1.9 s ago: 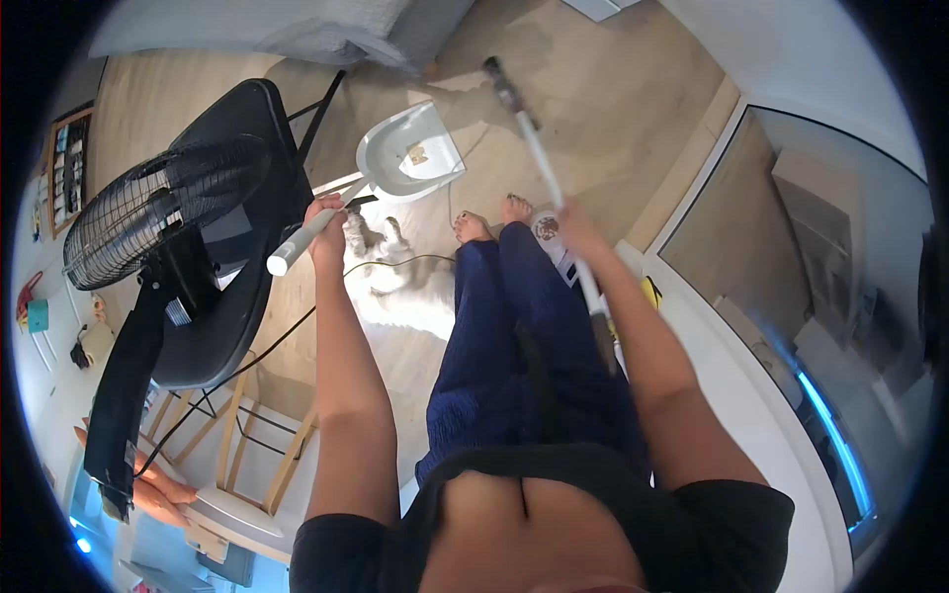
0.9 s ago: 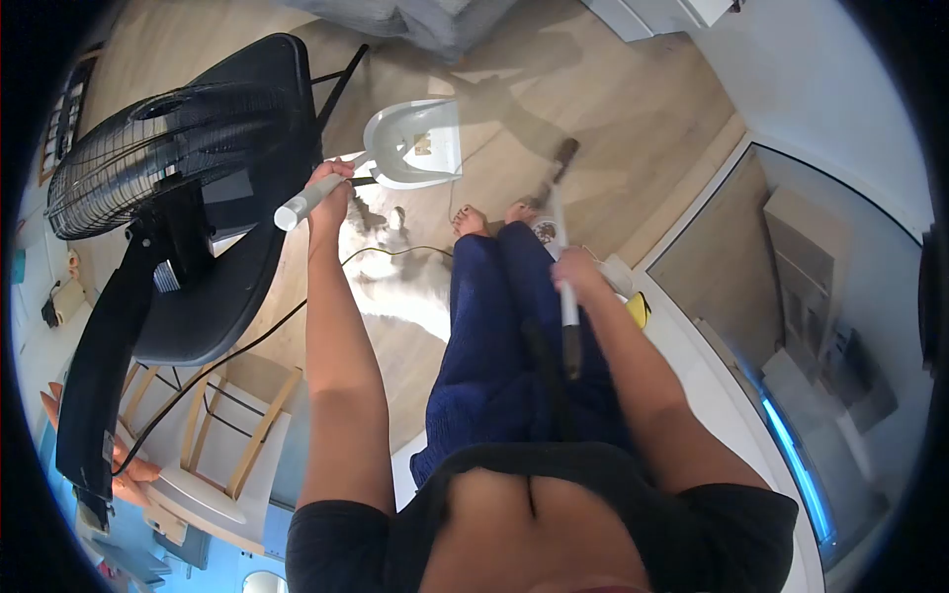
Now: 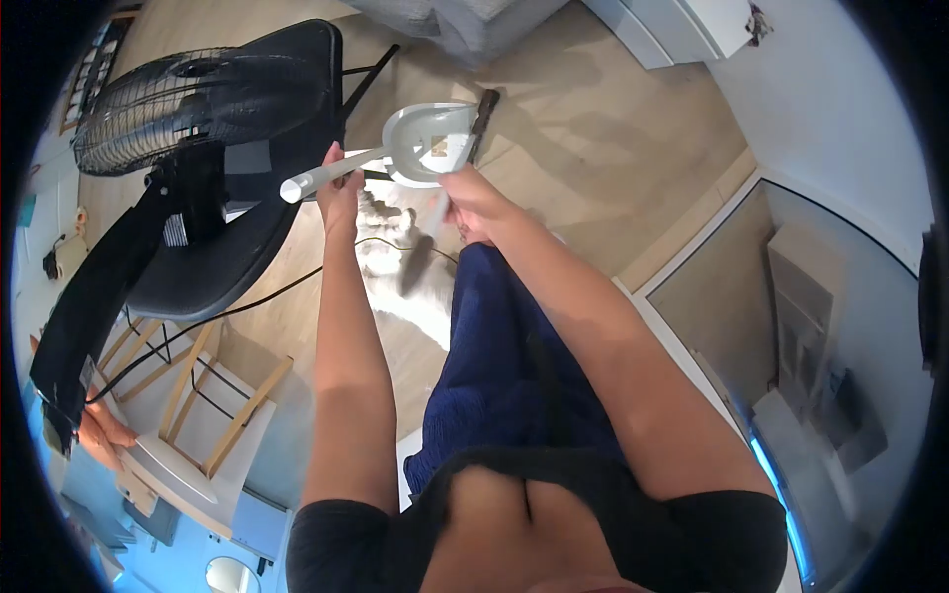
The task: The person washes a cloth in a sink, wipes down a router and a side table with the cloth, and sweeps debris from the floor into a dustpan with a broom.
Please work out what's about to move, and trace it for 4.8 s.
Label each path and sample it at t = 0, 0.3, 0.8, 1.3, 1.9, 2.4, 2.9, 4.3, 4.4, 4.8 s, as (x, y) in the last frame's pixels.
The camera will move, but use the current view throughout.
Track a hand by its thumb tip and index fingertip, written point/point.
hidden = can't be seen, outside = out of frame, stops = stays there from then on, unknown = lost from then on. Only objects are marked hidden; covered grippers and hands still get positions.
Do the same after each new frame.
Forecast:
broom with white handle and dark bristles: (458, 169) (438, 178) (433, 164) (432, 155) (420, 133) (417, 135) (381, 137) (279, 113) (288, 108) (344, 62)
white long-handled dustpan: (415, 145) (408, 150) (400, 156) (400, 156) (400, 156) (400, 156) (386, 162) (377, 165) stops
black folding chair: (252, 170) (252, 170) (249, 198) (223, 170) (204, 150) (201, 142) stops
black electric fan: (178, 170) (178, 170) (169, 187) (155, 166) (135, 150) (126, 160) stops
left hand: (360, 171)/(341, 147) (358, 174)/(344, 156) (230, 246)/(226, 253) (202, 215)/(194, 222) (168, 206)/(164, 210) (234, 199)/(217, 202) (318, 186)/(311, 187) (296, 226)/(282, 228) (307, 228)/(303, 233) (418, 173)/(415, 165)
right hand: (439, 176)/(434, 178) (419, 177)/(414, 176) (414, 167)/(411, 168) (409, 156)/(409, 161) (397, 139)/(393, 141) (408, 139)/(396, 140) (354, 151)/(368, 141) (270, 141)/(262, 128) (283, 134)/(276, 122) (392, 102)/(394, 100)

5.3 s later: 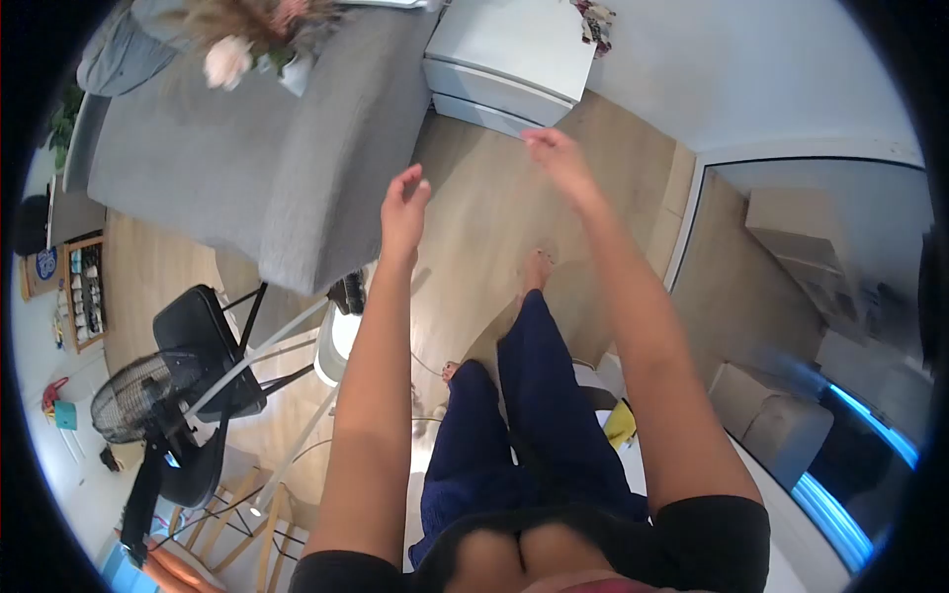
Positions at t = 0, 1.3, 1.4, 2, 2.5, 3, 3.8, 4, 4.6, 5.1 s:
white side table with drawers: (507, 56) (513, 60) (516, 63) (517, 92) (544, 127) (545, 130) (542, 127) (542, 129) (552, 118) (553, 130)
multicolored patterned cloth: (596, 24) (597, 40) (601, 44) (599, 65) (627, 102) (592, 120) (598, 131) stops
left hand: (426, 186)/(419, 172) (443, 57)/(429, 50) (447, 60)/(431, 53) (450, 111)/(435, 100) (482, 148)/(467, 137) (479, 140)/(468, 139) (480, 139)/(469, 134) (481, 143)/(469, 134) (472, 161)/(465, 148) (389, 349)/(383, 344)
right hand: (525, 141)/(520, 139) (598, 19)/(606, 25) (600, 23)/(607, 30) (602, 41)/(606, 48) (633, 78)/(634, 83) (611, 99)/(619, 86) (564, 41)/(566, 39) (558, 42)/(560, 40) (519, 95)/(523, 94) (360, 322)/(362, 319)

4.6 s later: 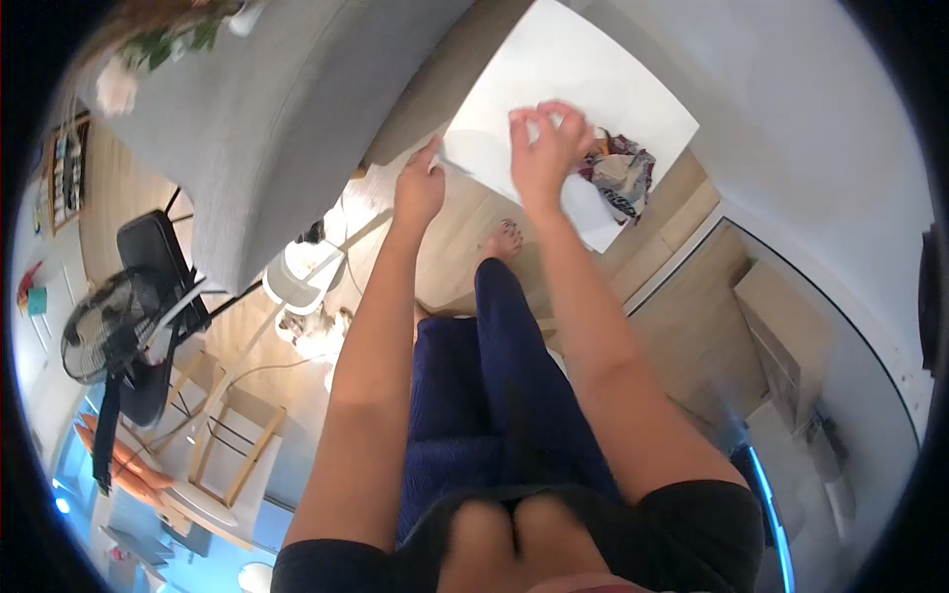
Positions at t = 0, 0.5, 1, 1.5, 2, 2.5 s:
left hand: (433, 171)/(433, 146) (316, 326)/(313, 316) (277, 357)/(279, 350) (272, 353)/(275, 347) (267, 350)/(266, 345) (299, 331)/(298, 318)
right hand: (513, 119)/(520, 119) (290, 300)/(293, 297) (255, 340)/(252, 335) (257, 346)/(252, 341) (249, 342)/(246, 336) (281, 326)/(285, 315)

